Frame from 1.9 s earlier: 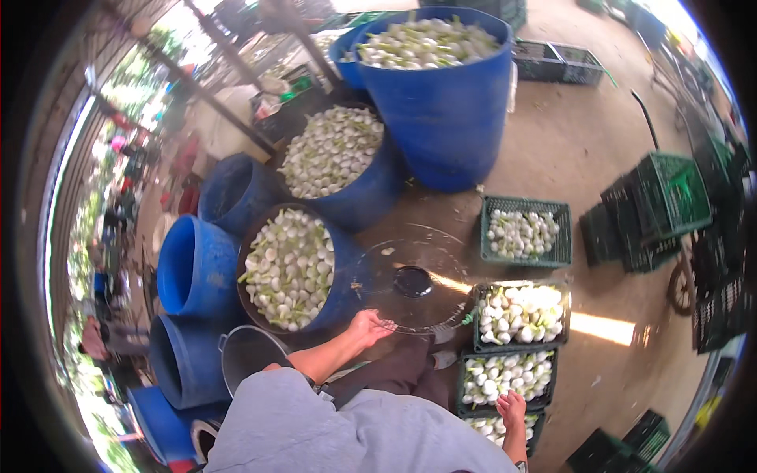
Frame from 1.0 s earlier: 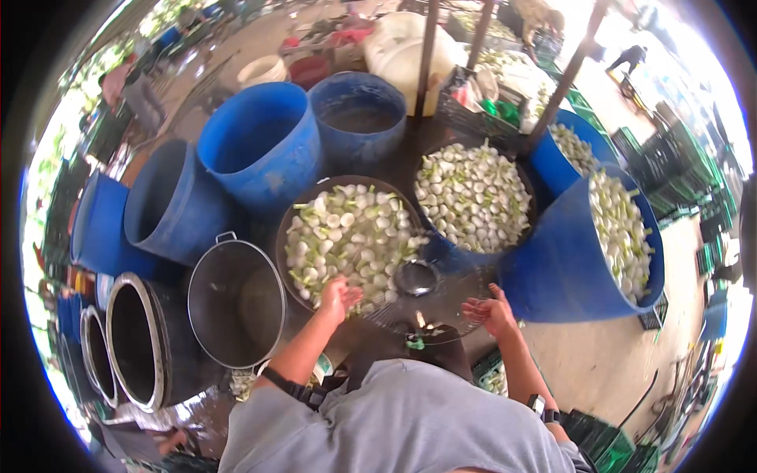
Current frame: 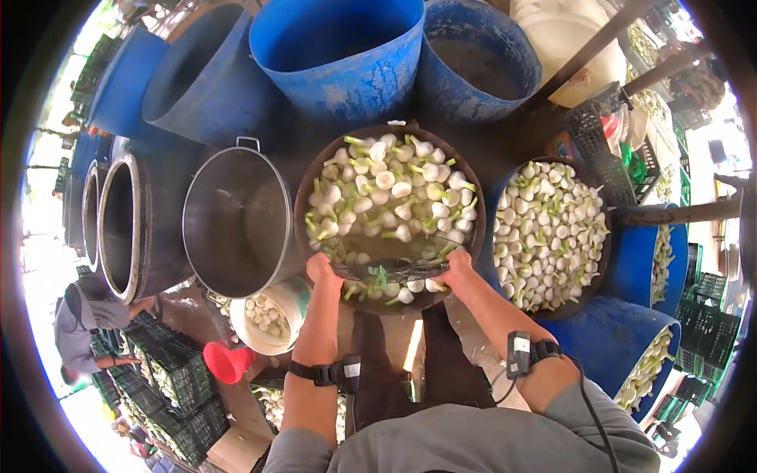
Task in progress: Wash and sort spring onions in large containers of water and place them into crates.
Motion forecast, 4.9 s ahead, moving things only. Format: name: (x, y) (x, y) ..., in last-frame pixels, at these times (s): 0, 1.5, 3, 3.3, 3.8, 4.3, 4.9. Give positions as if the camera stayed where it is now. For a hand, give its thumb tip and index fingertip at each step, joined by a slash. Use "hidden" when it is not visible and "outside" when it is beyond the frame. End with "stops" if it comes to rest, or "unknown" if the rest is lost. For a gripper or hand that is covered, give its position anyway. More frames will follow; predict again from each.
round wire fan guard: (390, 266) (408, 266) (404, 267) (402, 270) (416, 257) (392, 373) (479, 443)
heap of white spring onions: hidden (405, 218) (397, 229) (391, 230) (380, 267) (359, 418) (456, 461)
left hand: (330, 255)/(333, 245) (357, 258)/(354, 253) (341, 260)/(343, 255) (337, 275)/(340, 266) (353, 306)/(350, 294) (390, 419)/(380, 413) outside
right hand: (449, 252)/(443, 249) (478, 261)/(480, 261) (470, 233)/(468, 230) (477, 235)/(471, 237) (494, 192)/(490, 188) (386, 305)/(384, 300) (450, 400)/(453, 401)

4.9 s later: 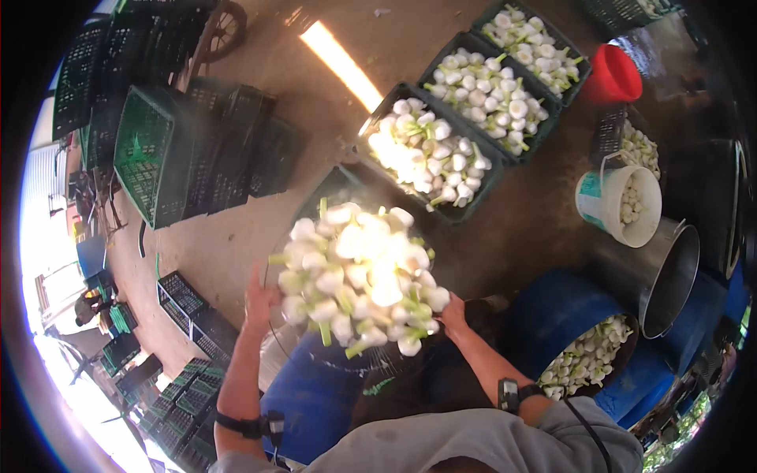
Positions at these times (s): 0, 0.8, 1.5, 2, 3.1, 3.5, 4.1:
round wire fan guard: (361, 307) (463, 287) (566, 365) (529, 287) (528, 318) (537, 337) (577, 370)
heap of white spring onions: (358, 276) (430, 285) hidden hidden hidden hidden hidden
heap of white spring onions: hidden hidden hidden hidden (533, 315) (535, 331) (568, 359)
left hand: (276, 291)/(274, 264) (407, 279)/(404, 216) (608, 328)/(609, 325) (596, 264)/(596, 258) (581, 281)/(578, 280) (593, 288)/(589, 291) (602, 330)/(605, 329)
right hand: (441, 295)/(433, 291) (490, 327)/(499, 315) (534, 393)/(535, 385) (514, 325)/(510, 320) (517, 358)/(514, 356) (518, 368)/(515, 363) (538, 400)/(535, 396)

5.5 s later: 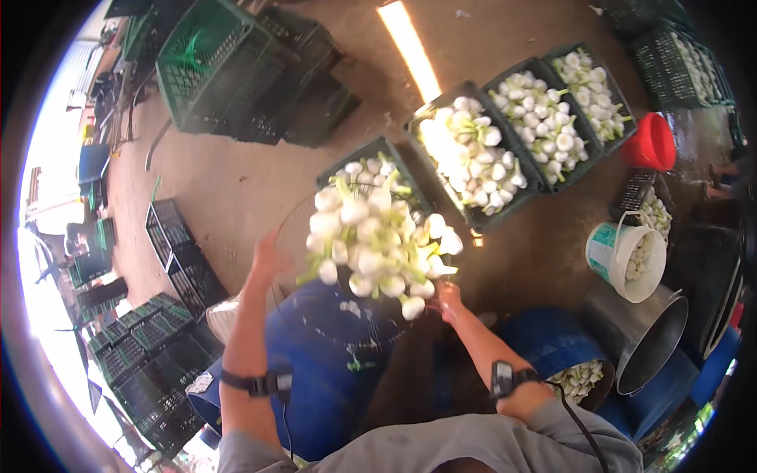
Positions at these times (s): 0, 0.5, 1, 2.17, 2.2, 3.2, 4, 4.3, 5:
round wire fan guard: (351, 270) (343, 288) (369, 299) (547, 171) stops
white onion bulb with green stem: hidden hidden hidden (373, 279) (373, 279) (373, 279) (373, 279) (389, 267) (351, 215)
heap of white spring onions: (378, 236) (379, 204) stops
left hand: (284, 252)/(283, 228) (291, 233)/(293, 234) (304, 243)/(308, 244) (456, 279)/(457, 275) (459, 275)/(460, 271) (461, 250)/(462, 246) (443, 252)/(447, 248) (449, 259)/(450, 253) (443, 258)/(445, 254)
right hand: (437, 280)/(430, 284) (412, 313)/(406, 319) (440, 316)/(435, 322) (359, 230)/(349, 214) (370, 234)/(359, 220) (393, 198)/(388, 196) (346, 278)/(341, 272) (378, 276)/(379, 267) (351, 227)/(338, 226)

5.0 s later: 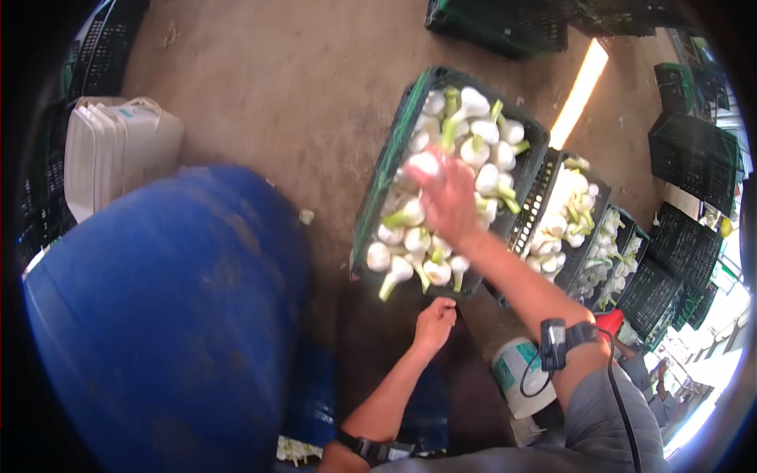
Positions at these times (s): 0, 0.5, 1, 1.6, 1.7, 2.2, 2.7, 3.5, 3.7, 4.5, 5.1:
green net-lined plastic crate: hidden hidden hidden outside (645, 23) (565, 252) (567, 251) (598, 260) stops
green net-lined plastic crate: outside outside outside outside outside outside outside (544, 4) (542, 22) (494, 221) (483, 222)
green net-lined plastic crate: (498, 25) (498, 25) (498, 25) (498, 25) (498, 25) (498, 25) (498, 25) (498, 25) (498, 25) (498, 25) outside
white onion bulb with green stem: (423, 166) (447, 154) (447, 154) (447, 154) (447, 154) (447, 154) (447, 154) (447, 154) (447, 154) hidden hidden
left hand: (452, 307)/(453, 300) (456, 309)/(454, 317) (466, 295)/(469, 293) (476, 269)/(479, 267) (485, 275)/(488, 273) (477, 294)/(480, 293) (498, 282)/(493, 268) (488, 274)/(490, 268) (494, 287)/(497, 287) (482, 331)/(481, 334) (443, 304)/(444, 303)
right hand: (424, 190)/(413, 171) (391, 285)/(375, 279) (406, 249)/(406, 210) unknown

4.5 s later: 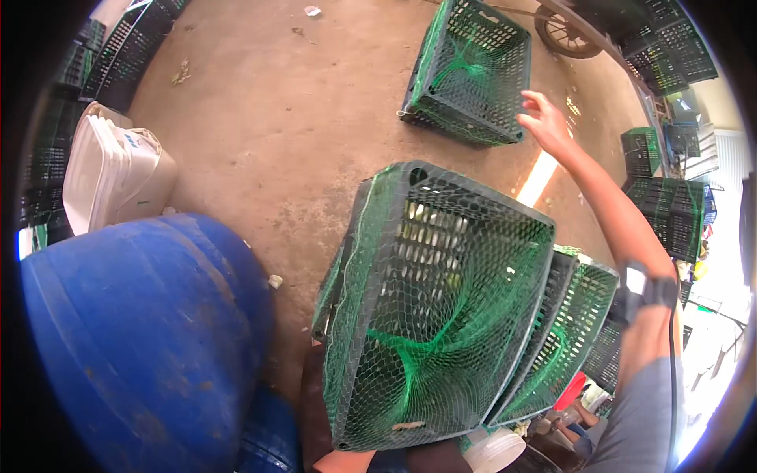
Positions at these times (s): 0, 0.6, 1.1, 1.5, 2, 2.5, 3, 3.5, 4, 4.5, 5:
round wire fan guard: (520, 382) (520, 382) (520, 382) (520, 382) (520, 382) (520, 382) (520, 382) (520, 382) (526, 393) (552, 435) outside
green net-lined plastic crate: (562, 343) (562, 343) (562, 343) (562, 343) (562, 343) (555, 342) (505, 319) (493, 309) (539, 345) (543, 358) (543, 358)
green net-lined plastic crate: (438, 307) (427, 308) (390, 307) (412, 319) stops
green net-lined plastic crate: (470, 73) (470, 79) (576, 135) (688, 253) (604, 302) (582, 306) (571, 296) (546, 295) (546, 295) (571, 316) (571, 362)
left hand: (429, 411)/(429, 414) (389, 385)/(391, 384) (380, 402)/(378, 398) (418, 443)/(420, 434) (437, 431)/(439, 425) (493, 405)/(507, 383) (452, 377)/(443, 352) (443, 366)/(448, 340) (515, 388)/(541, 368) (551, 370)/(554, 365) (549, 406)/(565, 399)
right hand: (518, 117)/(525, 97) (482, 105)/(481, 100) (653, 72)/(644, 75) (738, 254)/(733, 250) (609, 367)/(611, 357) (587, 383)/(587, 372) (594, 359)/(595, 350) (563, 404)/(565, 401) (499, 404)/(492, 400) (523, 468)/(527, 455) outside

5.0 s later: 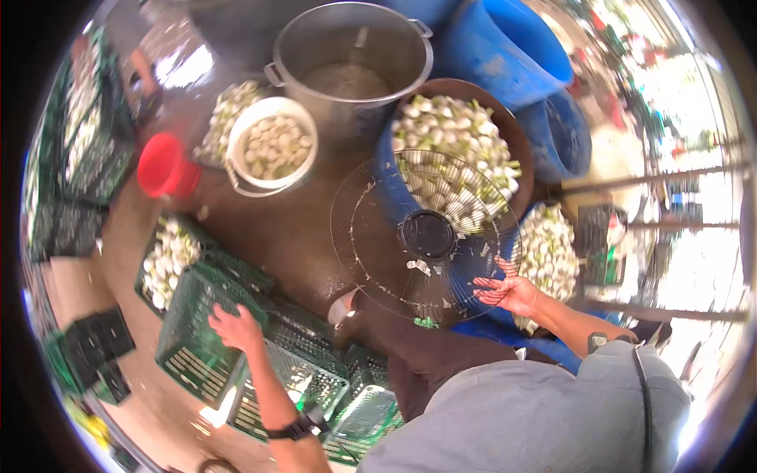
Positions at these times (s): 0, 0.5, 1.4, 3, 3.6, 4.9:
round wire fan guard: (427, 234) (478, 252) (499, 284) (491, 274) (534, 283) (235, 405)
heap of white spring onions: hidden hidden (544, 271) (527, 265) (552, 279) (205, 404)
left hand: (239, 306)/(216, 306) (453, 253)/(430, 216) (510, 255)/(510, 238) (512, 221)/(506, 224) (531, 229)/(525, 234) (176, 447)/(183, 442)
right hand: (499, 288)/(496, 258) (516, 322)/(509, 299) (502, 330)/(496, 325) (513, 327)/(505, 325) (550, 339)/(545, 338) (260, 336)/(265, 347)

